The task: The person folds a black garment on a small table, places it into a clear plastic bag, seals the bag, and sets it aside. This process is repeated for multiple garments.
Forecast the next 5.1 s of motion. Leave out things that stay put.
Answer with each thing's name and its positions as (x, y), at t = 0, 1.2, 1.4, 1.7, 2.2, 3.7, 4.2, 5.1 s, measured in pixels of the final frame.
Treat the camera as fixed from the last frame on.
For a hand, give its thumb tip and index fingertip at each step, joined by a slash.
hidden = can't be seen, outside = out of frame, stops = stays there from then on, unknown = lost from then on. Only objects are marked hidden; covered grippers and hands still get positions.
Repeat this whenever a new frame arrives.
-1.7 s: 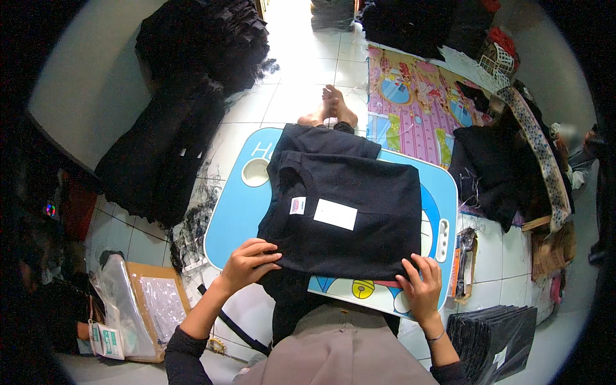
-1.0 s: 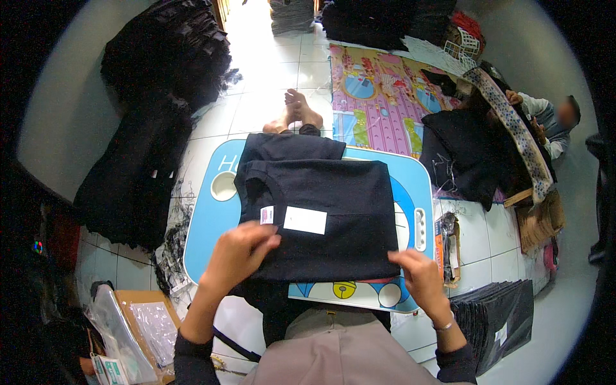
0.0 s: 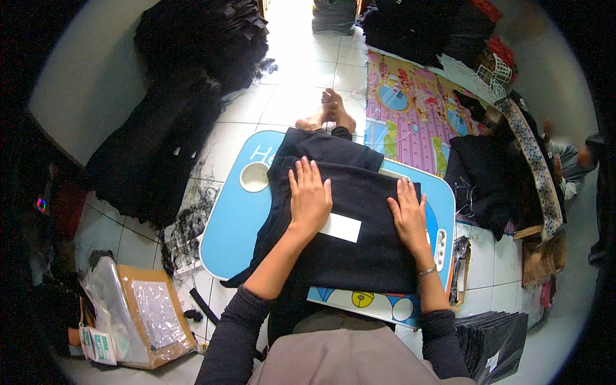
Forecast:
black T-shirt with white tag: (348, 229) (352, 211) (347, 203) (345, 205) (345, 190) (348, 194) (375, 214) (422, 265)
clear plastic bag: hidden hidden hidden hidden hidden (120, 303) (214, 212) (306, 211)
left hand: (327, 180)/(312, 160) (285, 189)/(284, 188) (308, 160)/(295, 164) (312, 164)/(295, 167) (132, 219)/(128, 213) (99, 281)/(100, 277) (280, 182)/(277, 186) (332, 249)/(337, 223)
right hand: (384, 202)/(397, 181) (432, 242)/(434, 241) (421, 200)/(428, 200) (383, 183)/(392, 191) (349, 174)/(368, 178) (342, 181)/(361, 180) (387, 198)/(390, 184) (437, 266)/(447, 255)

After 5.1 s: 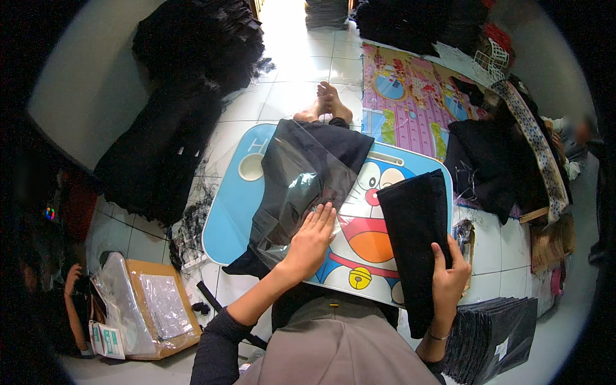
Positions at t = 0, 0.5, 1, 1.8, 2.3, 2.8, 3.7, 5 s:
black T-shirt with white tag: (420, 245) (387, 254) (359, 272) (372, 273) (379, 262) (380, 255) (354, 188) (337, 196)
clear plastic bag: (303, 197) (302, 200) (304, 200) (317, 200) (333, 206) (331, 201) (337, 189) (329, 196)
left hand: (330, 233)/(334, 208) (309, 203)/(310, 194) (316, 201)/(316, 184) (365, 215)/(364, 185) (302, 247)/(286, 225) (288, 246)/(278, 238) (326, 273)/(307, 257) (289, 187)/(285, 169)
right hand: (434, 245)/(444, 234) (397, 253)/(403, 238) (374, 271)/(377, 255) (380, 269)/(380, 253) (414, 293)/(421, 280) (415, 307)/(417, 300) (393, 250)/(408, 241) (279, 190)/(265, 170)

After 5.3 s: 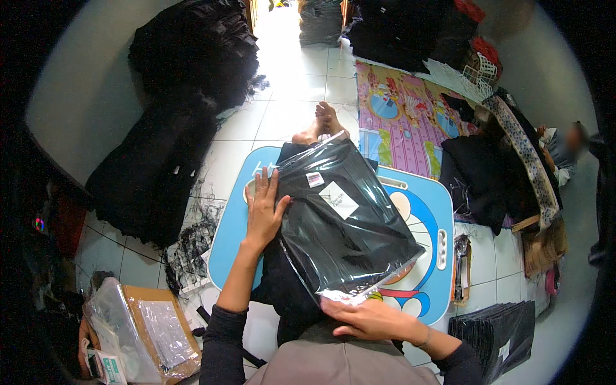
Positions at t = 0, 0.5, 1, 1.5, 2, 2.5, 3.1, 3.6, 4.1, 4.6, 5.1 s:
black T-shirt with white tag: (345, 219) (333, 222) (409, 183) (350, 237) (345, 249) (337, 253) (405, 180) (395, 169) (333, 222) (333, 225) (336, 227)
clear plastic bag: (342, 219) (333, 222) (404, 179) (347, 232) (346, 242) (338, 246) (407, 166) (396, 157) (333, 224) (333, 228) (336, 230)
left hand: (287, 197)/(273, 170) (257, 231)/(243, 214) (258, 234)/(251, 221) (348, 314)/(360, 309) (280, 288)/(292, 282) (261, 285)/(262, 283) (191, 168)/(204, 101) (225, 122)/(229, 112) (326, 187)/(315, 168) (329, 174)/(315, 158) (308, 240)/(295, 215)
right hand: (342, 333)/(332, 309) (385, 203)/(393, 206) (390, 205)/(399, 205) (393, 268)/(411, 231) (369, 227)/(384, 195) (387, 313)/(390, 301) (527, 200)/(536, 180) (507, 164)/(508, 161) (362, 199)/(359, 185) (332, 184)/(337, 163) (339, 249)/(348, 222)

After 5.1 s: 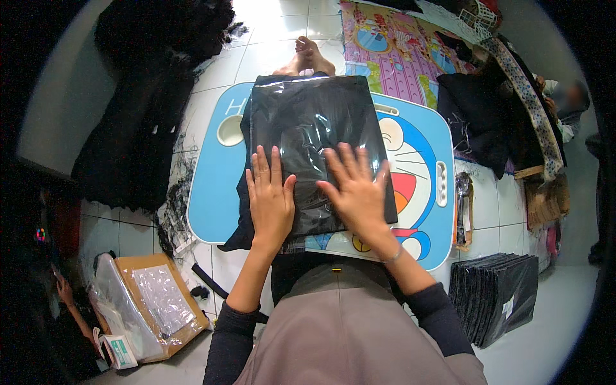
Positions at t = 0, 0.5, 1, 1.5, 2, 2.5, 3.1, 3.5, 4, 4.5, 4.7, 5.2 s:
black T-shirt with white tag: (320, 159) (317, 157) (317, 158) (318, 159) (320, 159) (322, 160) (322, 160) (319, 158) (380, 53) (326, 13) (318, 111) (316, 151)
clear plastic bag: (320, 162) (317, 162) (317, 162) (319, 162) (320, 162) (322, 162) (322, 163) (319, 161) (380, 39) (326, 9) (318, 111) (317, 153)
left hand: (290, 175)/(273, 149) (275, 229)/(259, 220) (269, 244)/(257, 230) (265, 252)/(266, 229) (274, 245)/(270, 240) (268, 248)/(265, 245) (271, 248)/(266, 245) (266, 246)/(262, 249) (80, 44)/(78, 49) (136, 12)/(129, 26) (215, 166)/(212, 172) (261, 237)/(254, 229)
right hand: (325, 184)/(333, 152) (299, 235)/(300, 230) (276, 249)/(278, 240) (274, 251)/(278, 245) (512, 213)/(513, 215) (400, 233)/(386, 228) (396, 236)/(394, 227) (382, 230)/(380, 217) (551, 104)/(553, 100) (498, 30)/(500, 35) (422, 158)/(435, 160) (346, 231)/(339, 211)

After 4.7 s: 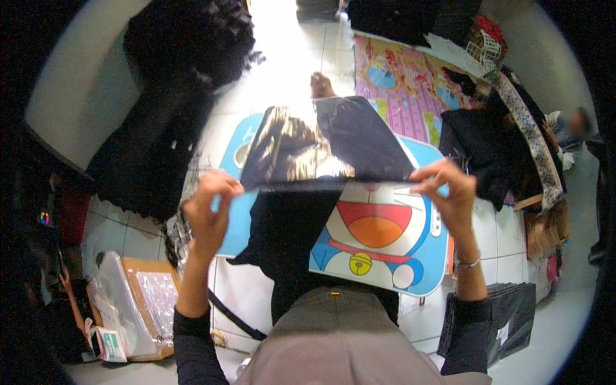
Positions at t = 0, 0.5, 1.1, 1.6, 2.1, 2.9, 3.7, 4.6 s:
black T-shirt with white tag: (325, 146) (323, 182) (323, 179) (325, 181) (327, 180) (370, 193) (378, 193) (552, 302)
clear plastic bag: (325, 146) (323, 183) (323, 179) (325, 181) (327, 180) (370, 193) (378, 193) (552, 300)
left hand: (233, 185)/(231, 190) (267, 255)/(261, 247) (268, 246)/(264, 246) (262, 238)/(258, 241) (264, 259)/(266, 236) (313, 248)/(302, 215) (301, 240)/(309, 230) (264, 196)/(266, 185)
right hand: (415, 190)/(427, 192) (345, 256)/(340, 236) (339, 246)/(351, 243) (388, 237)/(394, 235) (405, 237)/(400, 225) (327, 185)/(330, 150) (340, 246)/(349, 224) (543, 329)/(551, 316)

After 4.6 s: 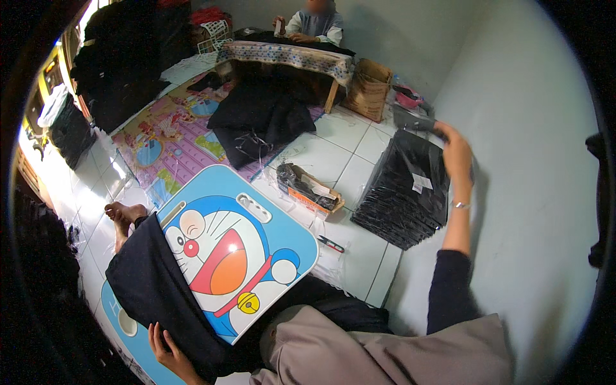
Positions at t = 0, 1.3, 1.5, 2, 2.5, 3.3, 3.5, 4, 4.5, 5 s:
black T-shirt with white tag: (422, 123) (408, 175) stops
clear plastic bag: (420, 122) (408, 175) stops
black T-shirt with white tag: (164, 294) (168, 300) (167, 299) (127, 294) hidden (74, 214) (47, 212) (189, 284) (193, 292) (201, 305)
left hand: (163, 334)/(156, 326) (190, 357)/(187, 361) (195, 355)/(195, 352) unknown
right hand: (445, 141)/(438, 128) (183, 277)/(176, 260) (185, 273)/(178, 261) (191, 329)/(163, 310) (116, 270)/(116, 258) outside (291, 13)/(288, 9) (308, 218)/(307, 210) (289, 204)/(285, 200) (341, 172)/(342, 174)

